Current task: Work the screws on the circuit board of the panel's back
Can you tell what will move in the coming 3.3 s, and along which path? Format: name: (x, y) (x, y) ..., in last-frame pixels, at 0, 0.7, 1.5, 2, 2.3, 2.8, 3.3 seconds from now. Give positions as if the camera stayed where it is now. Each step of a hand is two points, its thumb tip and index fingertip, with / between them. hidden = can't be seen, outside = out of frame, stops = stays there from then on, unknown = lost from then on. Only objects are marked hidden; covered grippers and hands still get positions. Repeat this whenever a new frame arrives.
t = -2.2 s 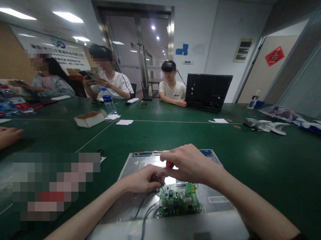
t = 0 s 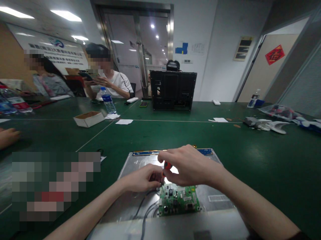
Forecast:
right hand: (165, 171)/(161, 166) (161, 171)/(168, 169) (166, 169)/(164, 162) (163, 166)/(165, 162) (162, 174)/(164, 166) (162, 173)/(163, 167) (165, 168)/(166, 166)

